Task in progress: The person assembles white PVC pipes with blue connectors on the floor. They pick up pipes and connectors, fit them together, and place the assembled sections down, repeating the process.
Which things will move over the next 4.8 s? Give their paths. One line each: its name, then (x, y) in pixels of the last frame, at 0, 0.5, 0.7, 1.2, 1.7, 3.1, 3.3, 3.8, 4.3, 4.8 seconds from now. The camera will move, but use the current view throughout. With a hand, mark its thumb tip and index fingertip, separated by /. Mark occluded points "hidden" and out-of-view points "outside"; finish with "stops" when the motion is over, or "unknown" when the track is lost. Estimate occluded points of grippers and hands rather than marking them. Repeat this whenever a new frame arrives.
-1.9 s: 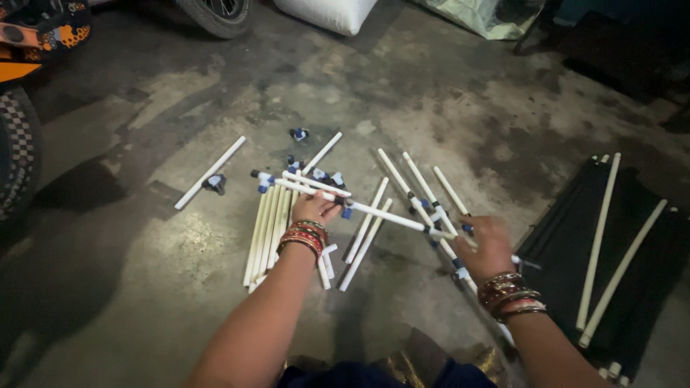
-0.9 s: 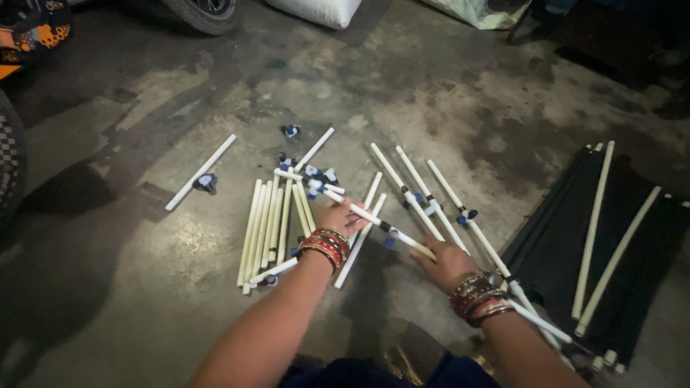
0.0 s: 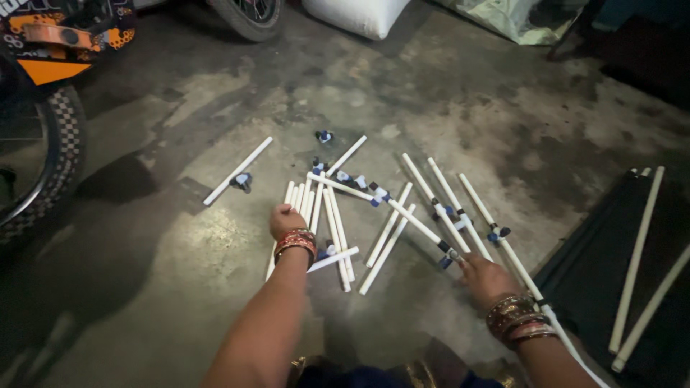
long white pipe assembly with blue connectors: (474, 272) (472, 271) (472, 272) (470, 273) (470, 274) (474, 268) (475, 270) (466, 264) stops
short white pipe: (280, 231) (282, 221) (280, 222) (276, 221) (280, 212) (274, 233) (274, 233) (274, 233) (274, 233) (277, 217)
left hand: (290, 207)/(288, 206) (295, 234)/(291, 220) (286, 234)/(288, 223) (286, 236)/(277, 237) (278, 211)/(273, 208) (319, 226)/(301, 202) (328, 217)/(310, 192) (338, 230)/(332, 213) (295, 229)/(306, 213) (295, 229)/(285, 212)
right hand: (464, 263)/(464, 255) (463, 263)/(464, 257) (461, 262)/(463, 259) (458, 263)/(456, 258) (458, 265)/(456, 260) (463, 262)/(464, 256) (464, 263)/(466, 257) (457, 259)/(459, 253) (451, 255)/(452, 251) (452, 256)/(451, 251)

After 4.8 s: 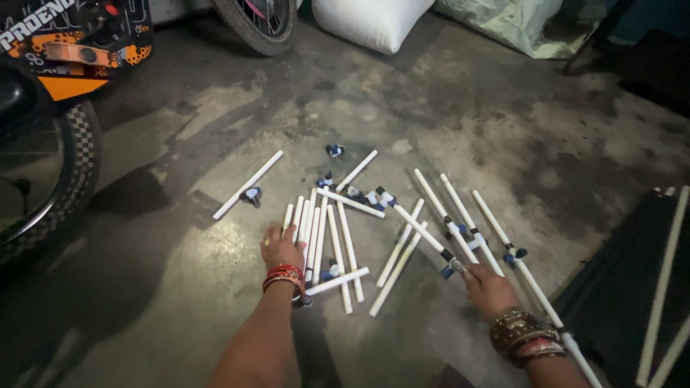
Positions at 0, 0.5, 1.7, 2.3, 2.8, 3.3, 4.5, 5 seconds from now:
long white pipe assembly with blue connectors: (477, 281) (473, 279) (476, 286) (471, 284) (452, 284) (479, 308) (488, 303) (487, 303)
short white pipe: (285, 232) (288, 227) (310, 188) (317, 184) (332, 168) (390, 196) (404, 187) (397, 189)
blue and white pipe connector: (332, 271) (332, 271) (332, 271) (332, 271) (332, 271) hidden (328, 208) (306, 204)
left hand: (303, 245)/(293, 227) (317, 252)/(304, 246) (322, 193)/(328, 193) (335, 192)/(335, 192) (348, 182)/(351, 182) (366, 250)/(353, 247) (329, 204)/(327, 195) (304, 199)/(299, 195)
right hand: (465, 275)/(465, 269) (463, 272)/(462, 267) (464, 282)/(462, 271) (467, 282)/(465, 274) (464, 280)/(452, 266) (450, 277)/(442, 274) (463, 270)/(453, 265) (462, 272)/(449, 268)

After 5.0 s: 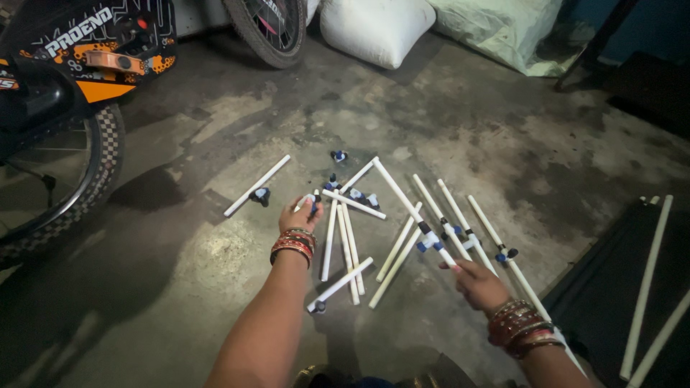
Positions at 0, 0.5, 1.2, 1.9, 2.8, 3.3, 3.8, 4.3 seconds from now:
long white pipe assembly with blue connectors: (480, 300) (491, 290) (474, 300) (484, 299) stops
short white pipe: (397, 191) (430, 166) (400, 184) (368, 226) (370, 221) stops
blue and white pipe connector: (312, 203) (314, 202) (313, 208) (328, 211) (329, 204) (334, 203) stops
left hand: (310, 200)/(304, 196) (311, 202)/(304, 197) (308, 206)/(302, 199) (327, 210)/(323, 197) (332, 206)/(327, 194) (335, 205)/(333, 192) (343, 206)/(340, 191) (337, 200)/(338, 190)
right hand: (456, 270)/(444, 267) (472, 253)/(461, 249) (452, 264)/(442, 262) (447, 281)/(444, 268) (446, 280)/(444, 270) (449, 281)/(448, 271) (453, 279)/(452, 270) (454, 279)/(454, 271)

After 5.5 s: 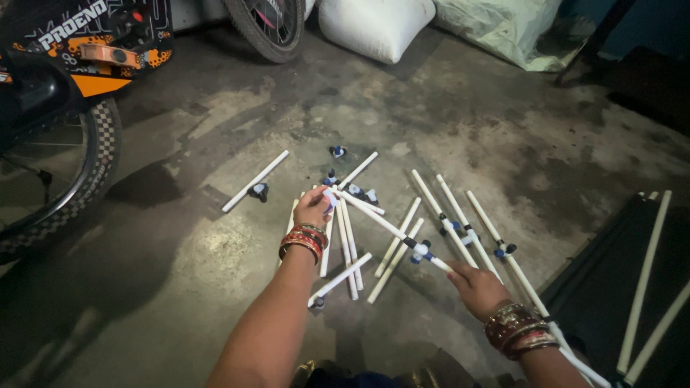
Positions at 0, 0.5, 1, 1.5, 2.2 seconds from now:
long white pipe assembly with blue connectors: (486, 296) (485, 299) (483, 297) (494, 295) (500, 303)
short white pipe: (373, 214) (371, 215) (367, 215) (393, 204) (382, 214)
blue and white pipe connector: (328, 198) (328, 199) (331, 236) (339, 242) (339, 242)
blue and white pipe connector: (318, 303) (318, 303) (318, 303) (319, 271) (320, 228)
short white pipe: (340, 279) (340, 279) (340, 279) (348, 275) (344, 249)
left hand: (327, 198)/(327, 188) (329, 197)/(325, 188) (332, 247)/(335, 228) (342, 311)/(346, 279) (313, 222)/(318, 219)
right hand: (450, 273)/(448, 264) (449, 276)/(447, 267) (448, 274)/(447, 266) (460, 269)/(462, 258) (463, 277)/(463, 267)

